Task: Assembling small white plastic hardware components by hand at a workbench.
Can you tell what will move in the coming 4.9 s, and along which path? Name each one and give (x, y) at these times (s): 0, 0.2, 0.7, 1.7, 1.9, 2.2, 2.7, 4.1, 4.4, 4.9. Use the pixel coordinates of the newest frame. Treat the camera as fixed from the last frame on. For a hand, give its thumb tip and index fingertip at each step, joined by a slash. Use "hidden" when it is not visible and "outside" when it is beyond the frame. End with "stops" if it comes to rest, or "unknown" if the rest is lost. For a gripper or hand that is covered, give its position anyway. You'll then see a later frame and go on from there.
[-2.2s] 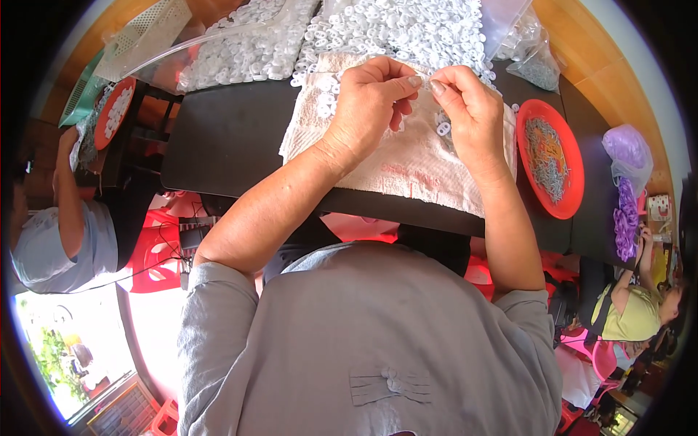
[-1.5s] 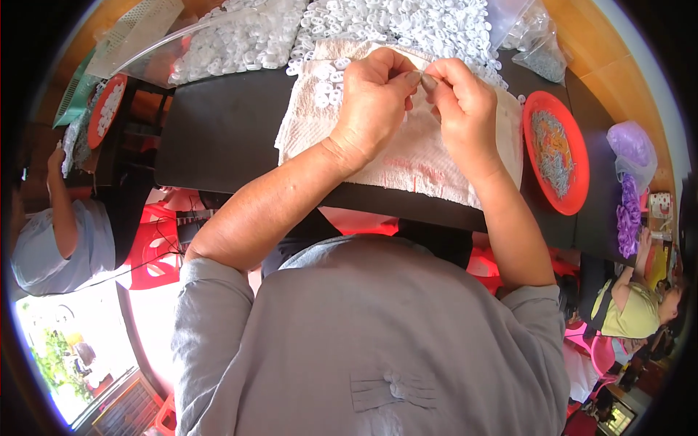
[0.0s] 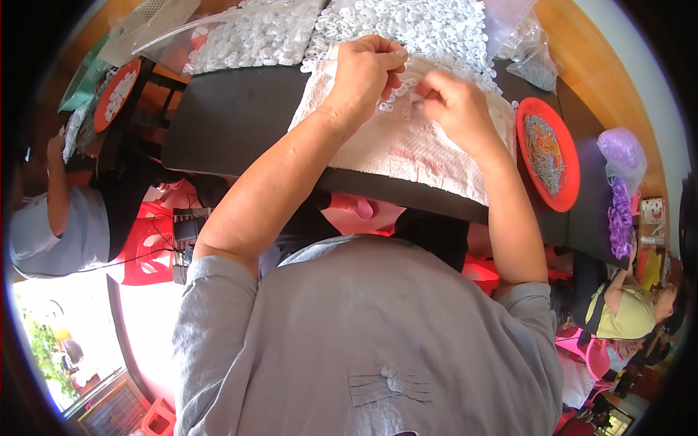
small white plastic piece: hidden (438, 71) (436, 69) (435, 69) (435, 70) (428, 71) (434, 68) (437, 90) (432, 91) hidden
left hand: (406, 53)/(405, 59) (416, 65)/(415, 71) (417, 67)/(417, 73) (415, 65)/(414, 68) (415, 65)/(413, 70) (418, 68)/(417, 74) (423, 69)/(422, 74) (450, 106)/(431, 91) (449, 101)/(431, 90) outside
right hand: (425, 100)/(422, 94) (446, 70)/(440, 70) (443, 69)/(437, 69) (441, 68)/(437, 69) (442, 69)/(438, 69) (435, 69)/(428, 71) (443, 67)/(433, 72) (447, 84)/(441, 103) (448, 78)/(439, 98) (458, 132)/(455, 122)

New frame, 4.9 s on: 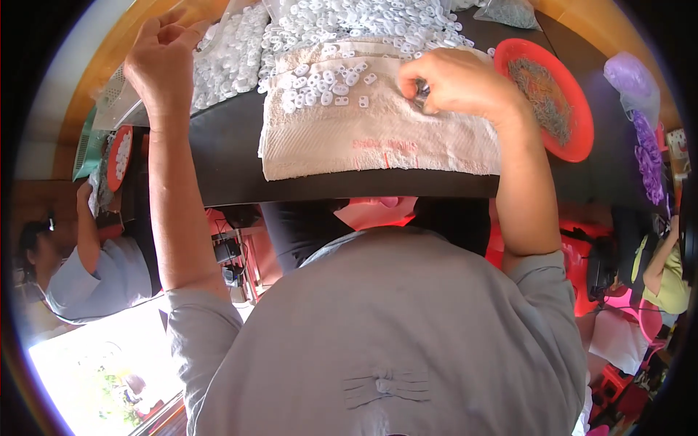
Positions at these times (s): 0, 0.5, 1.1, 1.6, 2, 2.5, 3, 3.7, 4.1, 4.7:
left hand: (196, 19)/(188, 14) (416, 98)/(410, 91) (391, 56)/(390, 69) (390, 68)/(394, 73) (406, 92)/(410, 89) (415, 83)/(414, 76) (377, 79)/(377, 74) (376, 70)/(379, 74) (376, 60)/(377, 63) (375, 61)/(379, 69)
right hand: (428, 102)/(422, 92) (423, 54)/(424, 52) (406, 62)/(409, 62) (409, 61)/(407, 57) (409, 42)/(412, 43) (418, 28)/(422, 24) (411, 48)/(415, 48) (412, 54)/(413, 52) (394, 59)/(397, 63) (394, 60)/(399, 63)

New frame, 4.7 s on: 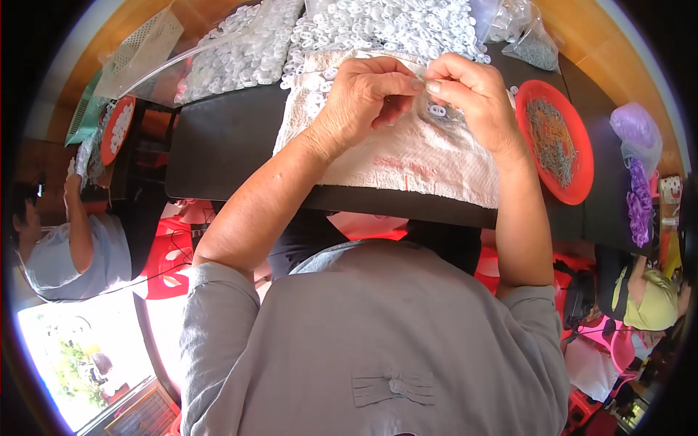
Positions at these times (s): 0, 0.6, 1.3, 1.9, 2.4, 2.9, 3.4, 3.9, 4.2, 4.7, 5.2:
thin metal pins: (424, 83) (421, 81) (421, 76) (415, 75) (409, 73) (426, 65) (413, 72) (414, 71) stops
left hand: (414, 82)/(414, 90) (413, 85)/(409, 83) (412, 82)/(410, 85) (405, 76)/(402, 87) (398, 71)/(405, 79) (399, 106)/(390, 98) (406, 76)/(403, 72) (413, 74)/(408, 74) (410, 69)/(411, 71) stops
right hand: (433, 85)/(434, 88) (429, 84)/(431, 83) (429, 78)/(431, 84) (435, 87)/(434, 84) (420, 78)/(415, 71) (437, 70)/(435, 66) (424, 69)/(416, 73) (419, 69)/(414, 68) (423, 65)/(421, 62) stops

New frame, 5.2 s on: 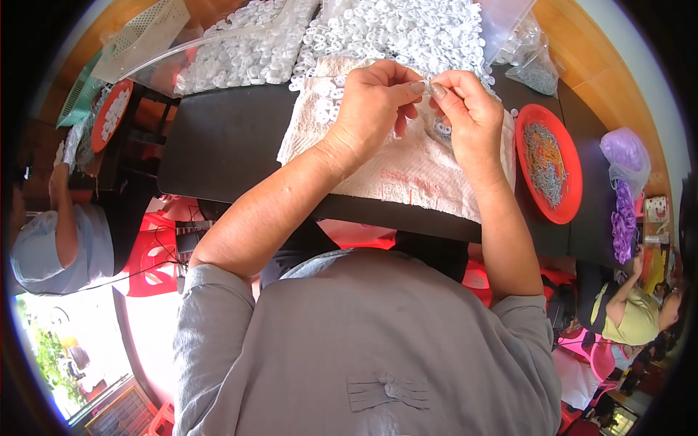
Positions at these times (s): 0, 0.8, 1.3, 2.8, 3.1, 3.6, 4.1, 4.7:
small white plastic piece: hidden hidden hidden hidden hidden (430, 67) (414, 73) (430, 75)
thin metal pins: (429, 85) (421, 90) (427, 86) hidden hidden (411, 68) hidden hidden
left hand: (421, 85)/(420, 88) (416, 87)/(415, 91) (417, 88)/(415, 92) (361, 47)/(366, 48) (383, 51)/(381, 55) (403, 67)/(399, 74) (406, 76)/(403, 81) (426, 80)/(419, 78)
right hand: (436, 88)/(434, 84) (426, 92)/(426, 92) (434, 89)/(431, 88) (404, 111)/(404, 104) (429, 114)/(422, 105) (433, 70)/(428, 67) (422, 72)/(417, 70) (444, 72)/(433, 77)

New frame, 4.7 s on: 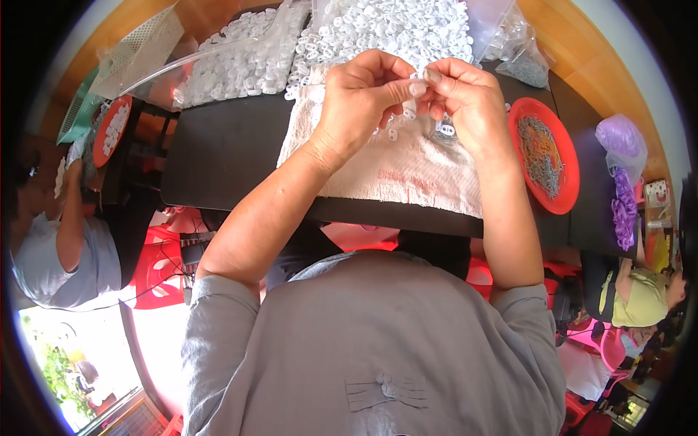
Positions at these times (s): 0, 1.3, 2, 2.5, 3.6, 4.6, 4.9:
small white plastic piece: (419, 75) (417, 89) (412, 100) (417, 104) (399, 84) hidden hidden
left hand: (415, 81)/(409, 79) (428, 107)/(414, 83) (427, 115)/(408, 101) (432, 126)/(409, 102) (413, 94)/(394, 80) (415, 100)/(412, 96) (411, 69)/(420, 75)
right hand: (433, 71)/(422, 77) (428, 78)/(419, 90) (422, 90)/(419, 105) (425, 90)/(422, 103) (426, 70)/(412, 86) (448, 59)/(445, 66) (427, 74)/(421, 65)

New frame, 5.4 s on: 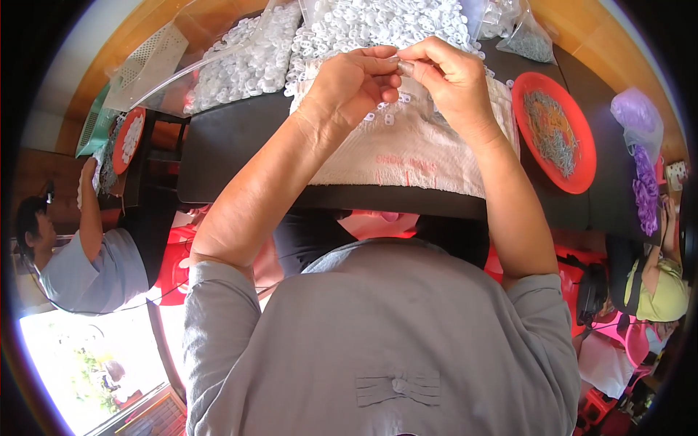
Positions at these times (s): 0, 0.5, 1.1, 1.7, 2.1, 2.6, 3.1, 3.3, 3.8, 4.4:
thin metal pins: (397, 60) (386, 72) hidden hidden hidden hidden (398, 62) stops
left hand: (388, 60)/(397, 59) (377, 70)/(377, 63) outside/(543, 421) outside outside (370, 400)/(415, 398) (381, 110)/(382, 103) (381, 104)/(378, 99) (393, 83)/(391, 85) (394, 65)/(391, 69)
right hand: (412, 63)/(405, 55) (399, 76)/(397, 71) (394, 84)/(394, 82) (394, 80)/(397, 78) (404, 77)/(405, 77) (405, 70)/(407, 69) (409, 65)/(408, 64) stops

